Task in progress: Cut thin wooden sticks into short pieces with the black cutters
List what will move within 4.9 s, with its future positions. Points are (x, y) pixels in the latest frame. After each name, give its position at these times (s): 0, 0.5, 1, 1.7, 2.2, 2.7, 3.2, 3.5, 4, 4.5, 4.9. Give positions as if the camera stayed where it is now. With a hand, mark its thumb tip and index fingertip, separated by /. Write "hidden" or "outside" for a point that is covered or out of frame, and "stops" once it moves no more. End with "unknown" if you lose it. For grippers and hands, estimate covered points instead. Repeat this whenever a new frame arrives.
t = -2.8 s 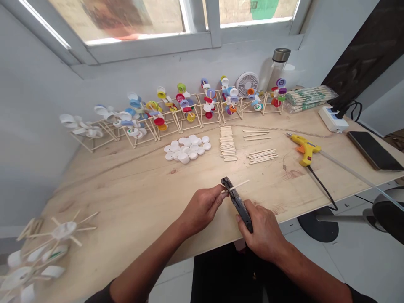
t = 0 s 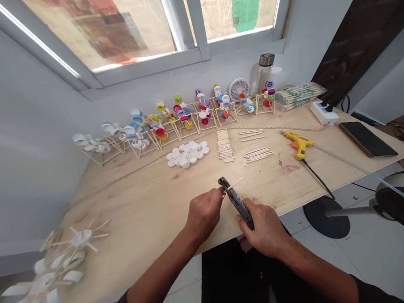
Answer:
black cutters: (237, 202) (235, 200) (237, 194) (264, 188) (262, 191) (263, 192) (261, 191) (261, 190) (273, 189) (273, 190) (274, 186)
thin wooden stick: (232, 185) (230, 183) (219, 188) hidden hidden hidden hidden hidden hidden hidden hidden
thin wooden stick: hidden hidden hidden hidden hidden hidden hidden hidden (262, 159) (262, 158) (249, 188)
left hand: (221, 197)/(225, 196) (219, 193)/(223, 191) (220, 191)/(223, 192) (236, 167)/(232, 166) (235, 174)/(233, 173) (223, 164)/(223, 162) (223, 157)/(224, 155) (225, 159)/(226, 157) (251, 165)/(252, 160) (249, 165)/(251, 163) (250, 194)/(246, 195)
right hand: (241, 218)/(242, 215) (238, 212)/(239, 211) (239, 209)/(239, 209) (256, 200)/(252, 199) (255, 203)/(251, 201) (257, 204)/(253, 203) (257, 205)/(252, 202) (257, 205)/(252, 202) (265, 200)/(261, 199) (265, 201)/(261, 200) (264, 197)/(259, 193)

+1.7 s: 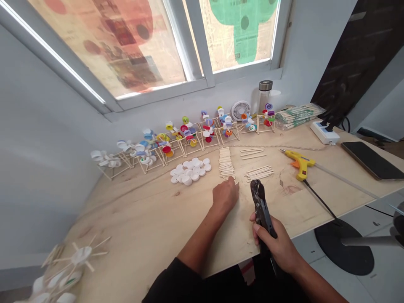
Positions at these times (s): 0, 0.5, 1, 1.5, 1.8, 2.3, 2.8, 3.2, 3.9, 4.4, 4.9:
black cutters: (263, 211) (261, 214) (262, 215) (261, 214) (261, 213) (272, 213) (272, 214) (272, 210) (267, 209) (262, 214) (263, 215)
thin wooden stick: hidden hidden hidden hidden hidden (263, 178) (263, 177) (247, 210) (251, 228) (246, 233) (247, 232)
short wooden stick piece: hidden hidden hidden hidden hidden hidden hidden (234, 212) (240, 237) (241, 240) (244, 234)
left hand: (236, 186)/(233, 185) (235, 193)/(234, 192) (223, 183)/(224, 181) (224, 175)/(225, 173) (226, 177)/(227, 176) (251, 184)/(253, 179) (250, 184)/(251, 182) (248, 217)/(245, 218) (242, 236)/(248, 241) (246, 233)/(253, 251) (249, 232)/(252, 251)
right hand: (254, 224)/(252, 222) (254, 228)/(250, 225) (255, 229)/(252, 227) (255, 229)/(251, 226) (255, 229)/(251, 226) (263, 225)/(260, 223) (264, 226)/(260, 224) (263, 222)/(258, 216) (252, 220)/(253, 216) (247, 225)/(250, 223) (248, 224)/(251, 222)

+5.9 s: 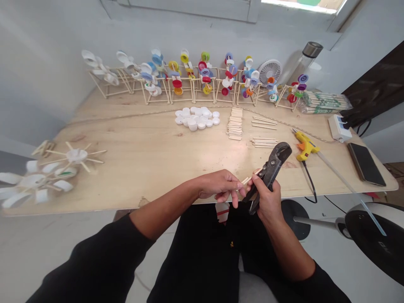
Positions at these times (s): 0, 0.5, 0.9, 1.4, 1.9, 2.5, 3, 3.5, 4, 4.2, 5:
black cutters: (270, 173) (269, 175) (269, 175) (270, 175) (270, 176) (266, 186) (252, 193) (250, 192) (248, 193) stops
thin wooden stick: (249, 181) (248, 183) (249, 183) (249, 183) (249, 182) (242, 170) (244, 172) (247, 176) (249, 176) (250, 177) (253, 178)
left hand: (247, 186)/(246, 199) (247, 187)/(246, 199) (248, 186)/(246, 200) (247, 186)/(246, 200) (248, 187)/(244, 200) (236, 181)/(233, 193) (235, 182)/(230, 195) (235, 184)/(232, 196) (238, 183)/(232, 196) stops
right hand: (254, 175)/(254, 175) (253, 175)/(255, 177) (254, 176)/(255, 177) (254, 177)/(254, 179) (254, 176)/(255, 178) (254, 198)/(251, 192) (244, 209)/(242, 204) (244, 208)/(240, 201) (245, 208)/(243, 203) (245, 208)/(243, 202) (244, 209)/(245, 208)

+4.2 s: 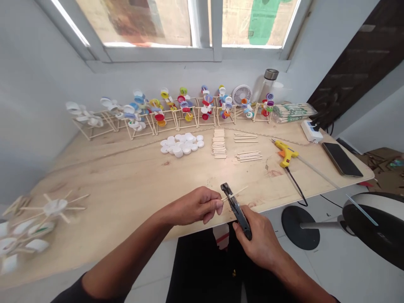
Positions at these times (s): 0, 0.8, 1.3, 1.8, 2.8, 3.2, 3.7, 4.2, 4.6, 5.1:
left hand: (225, 204)/(220, 218) (226, 204)/(218, 219) (227, 205)/(216, 219) (228, 203)/(222, 216) (228, 204)/(220, 217) (231, 205)/(221, 217) (229, 205)/(221, 218) (228, 203)/(222, 215) (227, 198)/(223, 210) (230, 188)/(227, 202)
right hand: (238, 226)/(235, 220) (236, 228)/(237, 227) (237, 228)/(239, 226) (237, 227)/(239, 224) (235, 227)/(238, 228) (236, 228)/(239, 228) (236, 228)/(237, 227) (235, 227)/(238, 227) (234, 221)/(236, 223) (236, 217)/(237, 221)

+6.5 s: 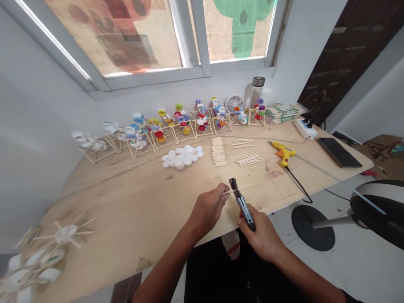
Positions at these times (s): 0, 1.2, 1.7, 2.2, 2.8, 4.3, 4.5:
black cutters: (242, 204) (232, 194) (232, 190) (233, 192) (235, 197) (236, 210) (236, 209)
thin wooden stick: (236, 189) (231, 178) (224, 179) (231, 180) (232, 183) (231, 195) (231, 194)
left hand: (227, 197)/(228, 200) (220, 185)/(224, 182) (213, 177)/(215, 178) (220, 186)/(222, 185) (221, 188)/(223, 188) (225, 200)/(224, 211) (224, 198)/(222, 210)
right hand: (240, 219)/(241, 221) (231, 205)/(232, 206) (232, 204)/(232, 205) (233, 207)/(232, 207) (235, 213)/(233, 210) (239, 224)/(237, 219) (238, 223)/(237, 217)

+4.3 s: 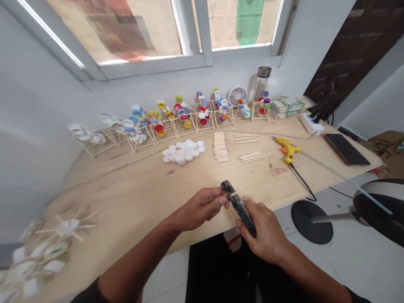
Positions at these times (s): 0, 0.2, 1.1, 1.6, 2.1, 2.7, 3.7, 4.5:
black cutters: (239, 208) (239, 207) (235, 196) (231, 194) (234, 194) (239, 202) (236, 198) (230, 194)
thin wooden stick: (235, 194) (235, 193) (232, 181) (228, 178) (231, 180) (235, 187) (232, 183) (226, 177)
left hand: (229, 199)/(228, 210) (228, 198)/(226, 209) (221, 188)/(222, 185) (219, 183)/(220, 183) (221, 186)/(221, 183) (227, 193)/(226, 202) (223, 191)/(224, 193) (218, 184)/(219, 192)
right hand: (242, 222)/(240, 217) (241, 221)/(240, 215) (235, 209)/(236, 209) (233, 205)/(235, 205) (233, 210)/(232, 207) (240, 217)/(239, 213) (236, 215)/(237, 214) (232, 206)/(233, 204)

